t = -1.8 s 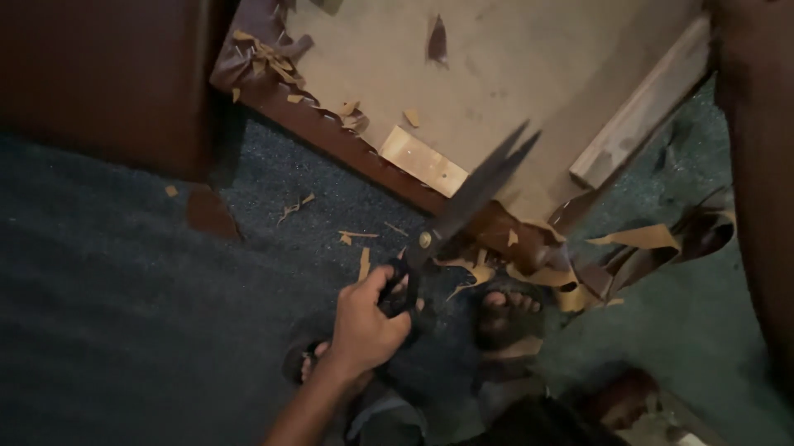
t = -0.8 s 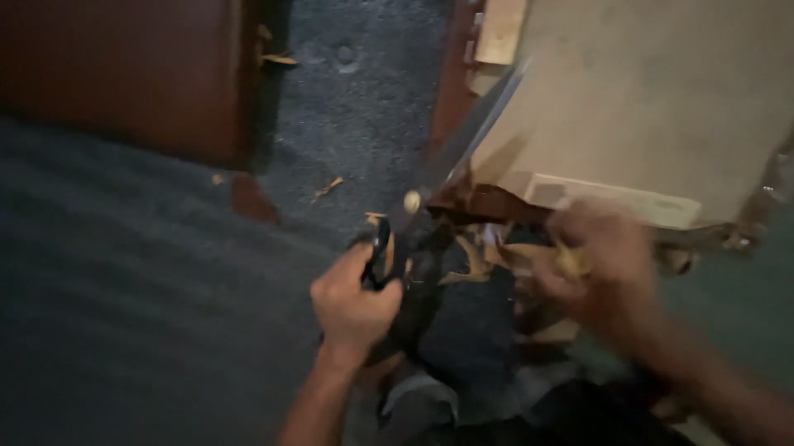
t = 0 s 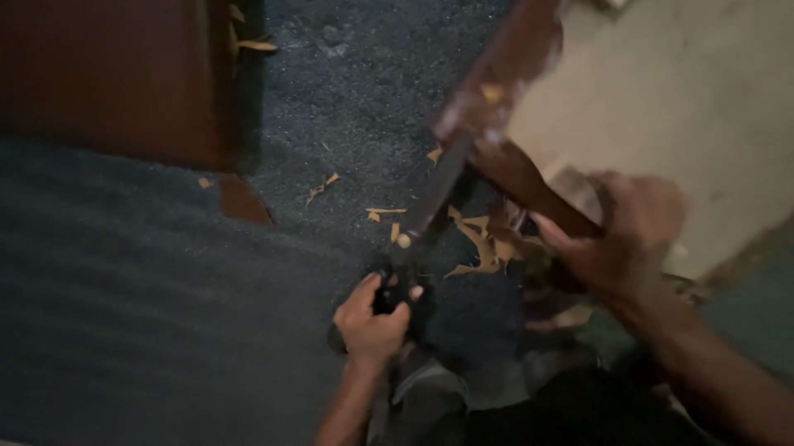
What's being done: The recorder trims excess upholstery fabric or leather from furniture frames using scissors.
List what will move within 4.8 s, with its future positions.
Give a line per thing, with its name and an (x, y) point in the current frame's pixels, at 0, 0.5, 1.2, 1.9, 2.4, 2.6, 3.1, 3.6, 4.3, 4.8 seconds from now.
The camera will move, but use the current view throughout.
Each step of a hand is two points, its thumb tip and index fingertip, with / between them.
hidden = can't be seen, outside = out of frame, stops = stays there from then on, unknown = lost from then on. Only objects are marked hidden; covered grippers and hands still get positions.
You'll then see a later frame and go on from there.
large black-handled scissors: (404, 240) (399, 244) (404, 198) (408, 163) (386, 202) (390, 198) (381, 202) (389, 174) (398, 152) (396, 194)
plywood panel with brown leather edging: (651, 118) (693, 129) (679, 128) stops
left hand: (407, 291)/(378, 276) (384, 291)/(366, 273) (375, 253)/(351, 224) (334, 194)/(337, 191) (351, 260)/(330, 223) (352, 254)/(330, 219) (330, 250)/(318, 215) (299, 198)/(317, 163) (297, 153)/(314, 139) (319, 216)/(328, 215)
right hand: (539, 215)/(589, 175) (513, 132)/(516, 92) (514, 115)/(536, 104) (577, 140)/(591, 115) (537, 152)/(560, 140) (541, 156)/(556, 148) (554, 181)/(557, 167) (574, 165)/(562, 168) (571, 153)/(567, 159) (568, 158)/(567, 157)

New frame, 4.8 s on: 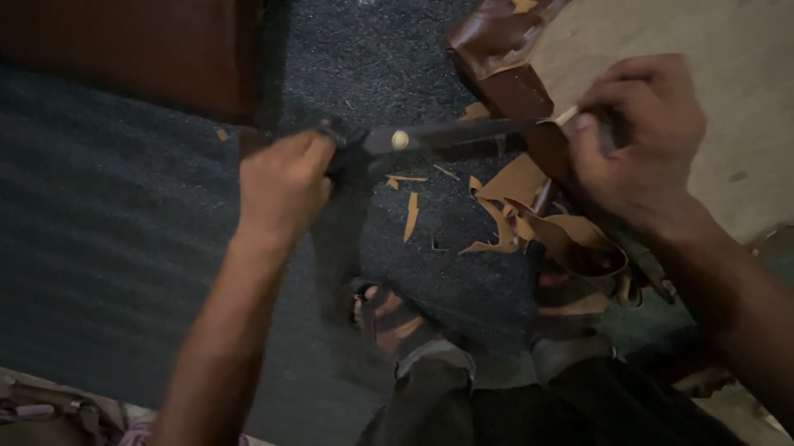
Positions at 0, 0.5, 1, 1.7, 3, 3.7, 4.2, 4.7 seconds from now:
large black-handled scissors: (399, 140) (423, 184) (431, 198) (488, 235) (417, 175) (410, 146) (424, 200) (444, 193)
left hand: (314, 153)/(323, 153) (374, 237)/(365, 209) (396, 271)/(386, 229) (474, 308)/(457, 281) (354, 228)/(347, 177) (314, 167)/(332, 145) (364, 255)/(363, 219) (401, 266)/(387, 219)
right hand: (595, 114)/(594, 112) (571, 124)/(581, 119) (630, 76)/(630, 87) (619, 120)/(636, 125) (638, 101)/(632, 107) (630, 135)/(615, 136) (567, 133)/(591, 125) (579, 77)/(575, 81)

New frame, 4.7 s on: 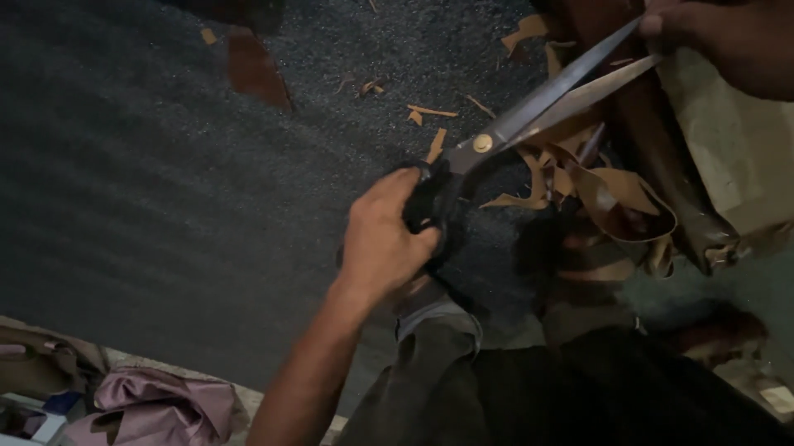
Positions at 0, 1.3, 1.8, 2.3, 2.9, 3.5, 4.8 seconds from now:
large black-handled scissors: (483, 144) (423, 94) (452, 7) (401, 30) (429, 58) (436, 46) (435, 29)
short brown leather offcut strip: hidden hidden hidden hidden hidden (628, 272) (484, 246)
left hand: (425, 222)/(415, 168) (370, 168)/(354, 116) (339, 32)/(347, 8) (385, 120)/(377, 77) (399, 144)/(380, 113) (402, 138)/(386, 105) (394, 123)/(382, 99)
right hand: (645, 24)/(635, 30) (656, 85)/(710, 19) (649, 87)/(698, 28) (663, 95)/(724, 24) (657, 108)/(720, 33) (675, 245)/(713, 213) (537, 320)/(540, 297)

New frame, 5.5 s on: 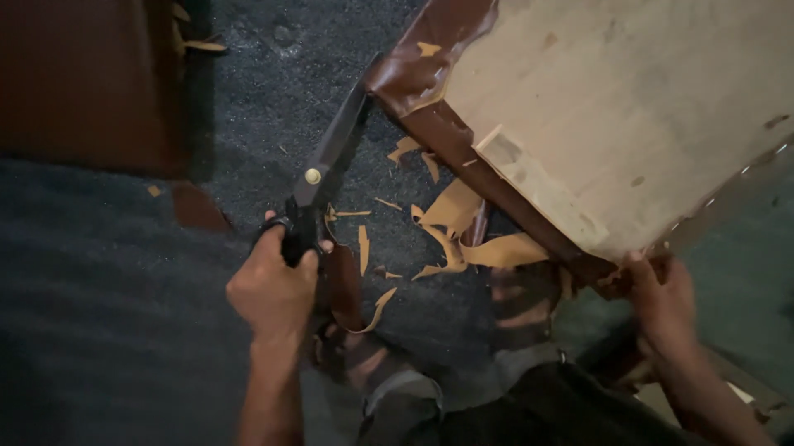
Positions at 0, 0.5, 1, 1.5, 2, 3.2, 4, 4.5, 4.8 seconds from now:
large black-handled scissors: (313, 176) (354, 240) (381, 200) (419, 155) (395, 161) (387, 210) (422, 161) (380, 206) (361, 199)
plywood panel with brown leather edging: (602, 105) (604, 68) (580, 86) (567, 88) (574, 95) (565, 97) (550, 86) (556, 41) (541, 26)
left hand: (309, 250)/(282, 231) (330, 258)/(309, 264) (291, 199)/(297, 193) (327, 108)/(331, 112) (301, 146)/(301, 141) (304, 218)/(313, 197) (337, 170)/(339, 150) (322, 257)/(322, 236) (334, 261)/(317, 240)
right hand: (637, 259)/(636, 261) (562, 185)/(590, 163) (517, 172)/(524, 161) (514, 177)/(522, 174) (521, 178)/(528, 176) (536, 160)/(541, 159) (532, 160)/(538, 152) (592, 117)/(595, 103) (485, 123)/(505, 121)

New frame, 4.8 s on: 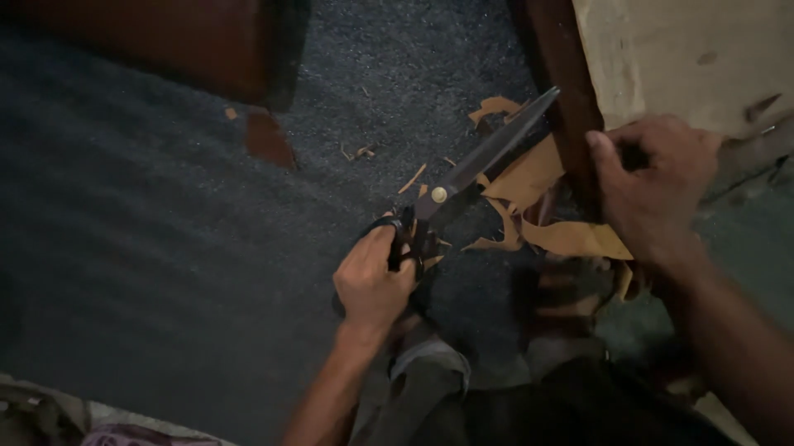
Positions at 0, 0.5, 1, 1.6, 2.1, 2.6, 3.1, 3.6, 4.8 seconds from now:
large black-handled scissors: (439, 195) (435, 187) (465, 193) (494, 194) (505, 187) (491, 181) (502, 172) (507, 186) (480, 162)
plywood panel with brown leather edging: (682, 62) (709, 57) (633, 45) stops
thin tan leather trimming: hidden hidden (644, 168) (634, 202) (607, 193) (603, 203) (604, 204) (617, 218) (599, 195)
left hand: (400, 249)/(390, 226) (399, 242)/(388, 221) (411, 239)/(407, 212) (408, 182)/(414, 176) (429, 151)/(433, 152) (424, 139)/(428, 136) (420, 130)/(425, 123) (431, 140)/(439, 131) (409, 125)/(416, 112)
right hand: (589, 145)/(611, 146) (667, 203)/(693, 202) (637, 217)/(656, 191) (640, 210)/(649, 213) (622, 232)/(628, 231) (621, 243)/(627, 241) (622, 241)/(629, 239) (623, 237)/(633, 235) (595, 216)/(603, 214)

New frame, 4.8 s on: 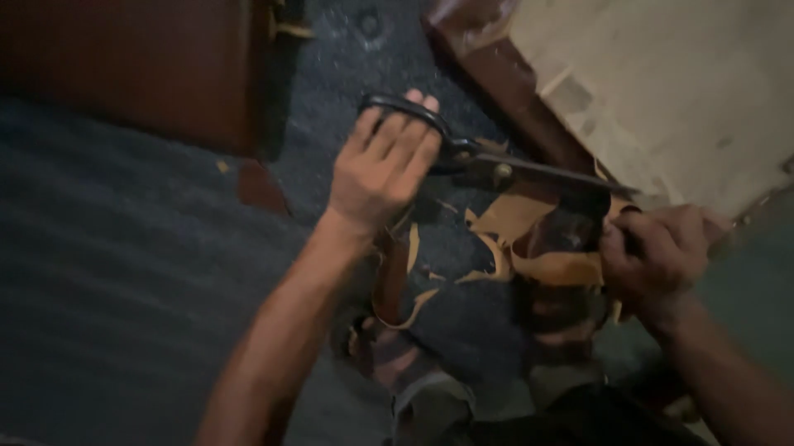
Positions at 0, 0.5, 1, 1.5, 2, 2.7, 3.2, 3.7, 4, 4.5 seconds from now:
large black-handled scissors: (501, 171) (504, 158) (501, 165) (519, 168) (539, 165) (544, 177) (513, 193) (546, 184) (541, 195) (450, 197)
plywood panel with brown leather edging: (651, 81) (651, 81) (651, 81) (651, 81) (651, 81) (651, 81) (651, 81) (651, 81) (651, 81) (668, 55)
thin tan leather trimming: (617, 204) (613, 218) (610, 231) (617, 241) (619, 242) hidden hidden hidden hidden hidden
left hand: (426, 133)/(434, 119) (433, 109)/(438, 104) (438, 112)/(441, 107) (457, 118)/(457, 114) (472, 112)/(467, 113) (475, 132)/(479, 120) (441, 166)/(444, 157) (478, 167)/(484, 147) (455, 185)/(455, 168) (397, 239)/(400, 202)
right hand: (612, 225)/(621, 224) (604, 234)/(617, 237) (600, 248)/(613, 250) (592, 268)/(609, 268) (600, 266)/(612, 268) (573, 290)/(584, 290) (648, 233)/(663, 216) (673, 235)/(682, 239) (684, 228)/(694, 224) (725, 228)/(751, 216)

